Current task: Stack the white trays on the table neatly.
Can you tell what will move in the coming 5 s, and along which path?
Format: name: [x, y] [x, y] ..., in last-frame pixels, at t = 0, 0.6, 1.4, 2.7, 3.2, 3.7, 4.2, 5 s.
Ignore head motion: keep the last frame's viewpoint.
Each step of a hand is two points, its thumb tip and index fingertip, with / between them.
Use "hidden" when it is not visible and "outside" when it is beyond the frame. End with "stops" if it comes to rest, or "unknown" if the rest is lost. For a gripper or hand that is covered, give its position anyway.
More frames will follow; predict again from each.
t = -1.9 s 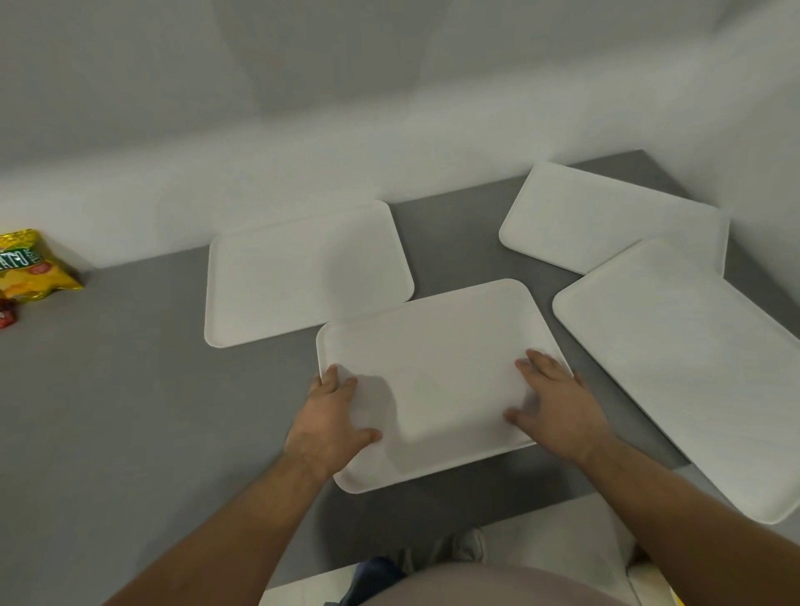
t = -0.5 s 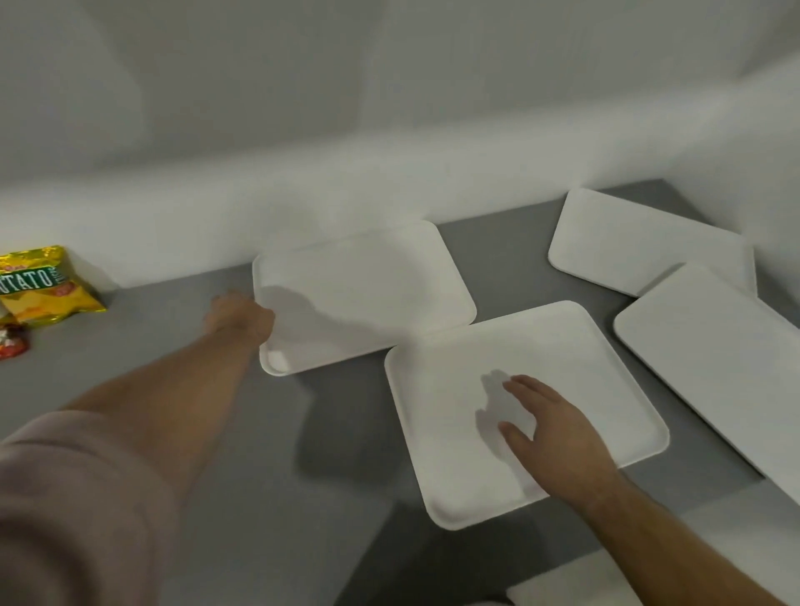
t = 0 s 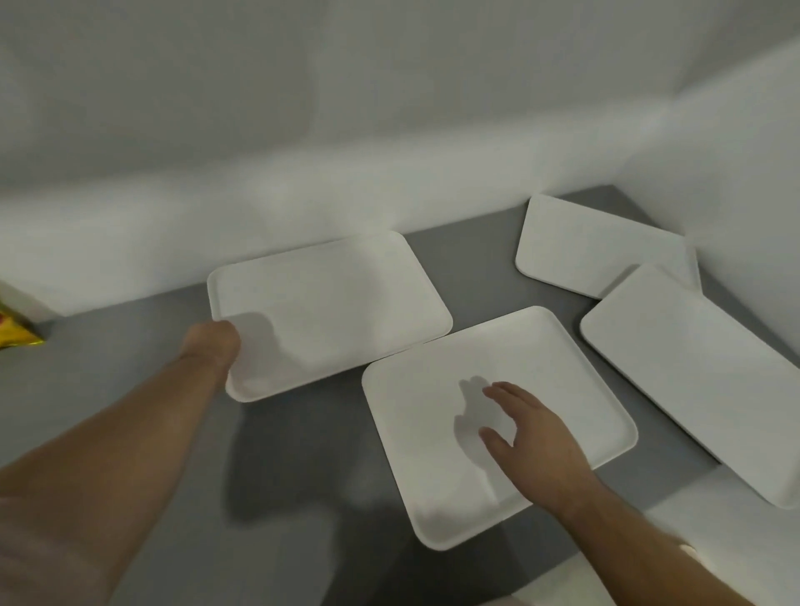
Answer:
white tray: [328, 314] [385, 331] [492, 429] [469, 398] [467, 392] [437, 372] stops
white tray: [710, 375] [710, 375] [710, 375] [710, 375] [710, 375] [710, 375] [676, 369] [585, 360]
left hand: [220, 335]/[215, 342] [252, 336]/[264, 348] [389, 444]/[388, 464] [387, 412]/[377, 411] [398, 412]/[372, 395] [588, 374]/[569, 350] [650, 362]/[612, 343] [522, 319]/[541, 332]
right hand: [480, 425]/[487, 385] [553, 344]/[571, 312] [616, 404]/[615, 391] [617, 405]/[599, 371] [627, 397]/[622, 362] outside [794, 455]/[771, 457] [775, 364]/[743, 377]

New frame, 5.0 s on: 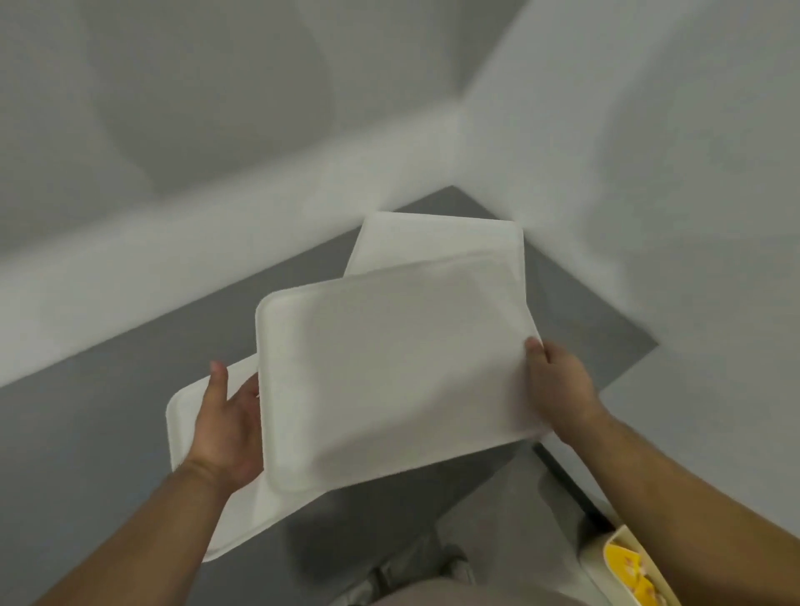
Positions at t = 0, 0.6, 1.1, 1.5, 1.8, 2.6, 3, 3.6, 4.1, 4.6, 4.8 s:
white tray: [400, 370] [288, 418] [299, 422] [298, 427] [293, 426] [300, 419] [300, 419] [300, 419] [300, 419] hidden hidden
white tray: [438, 244] [438, 244] [438, 244] [438, 244] [438, 244] [438, 244] [433, 258] [432, 257] [353, 286] [272, 409] [268, 438]
left hand: [225, 360]/[289, 362] [151, 462]/[155, 454] [169, 455]/[173, 450] [164, 468]/[184, 446] [168, 468]/[185, 452] [329, 326]/[319, 302] [356, 296]/[340, 273] [345, 304]/[332, 282] [216, 302]/[259, 308] [141, 444]/[152, 440] [143, 487]/[145, 476]
right hand: [533, 340]/[524, 357] [397, 384]/[394, 361] [406, 383]/[402, 369] [410, 384]/[405, 371] [410, 392]/[411, 376] [504, 326]/[515, 318] [516, 282]/[524, 292] [522, 272]/[516, 282] [477, 291]/[464, 302] [399, 363]/[382, 347] [394, 382]/[384, 376]

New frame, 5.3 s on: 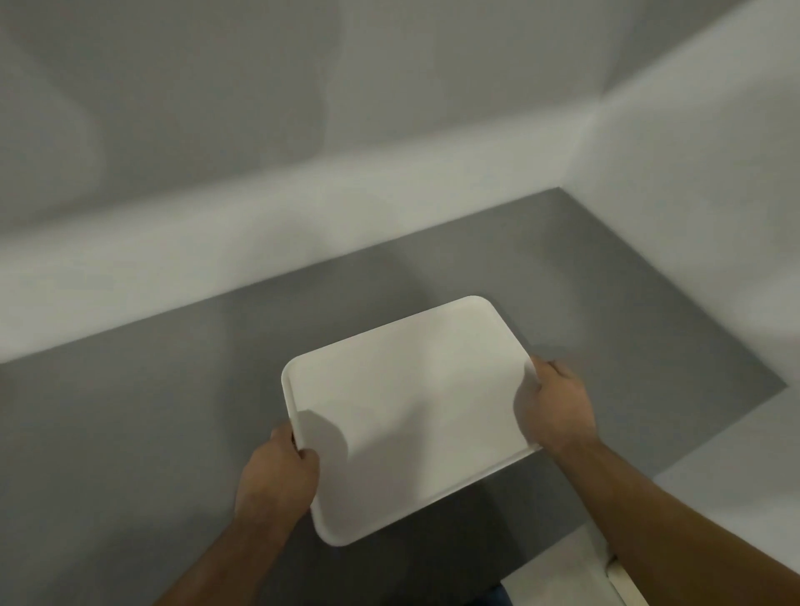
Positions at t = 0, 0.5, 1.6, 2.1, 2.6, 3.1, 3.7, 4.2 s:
white tray: [409, 414] [408, 414] [414, 411] [462, 368] [529, 284] [542, 241] [542, 231] [543, 231]
left hand: [304, 452]/[301, 440] [304, 457]/[313, 438] [365, 539]/[353, 447] [415, 471]/[408, 398] [506, 365]/[491, 309] [528, 310]/[510, 262] [531, 297]/[511, 253] [534, 290]/[513, 250]
right hand: [534, 389]/[530, 371] [532, 396]/[528, 372] [486, 481]/[498, 425] [526, 428]/[538, 396] [589, 331]/[605, 316] [599, 279]/[614, 263] [598, 267]/[613, 249] [611, 257]/[612, 243]

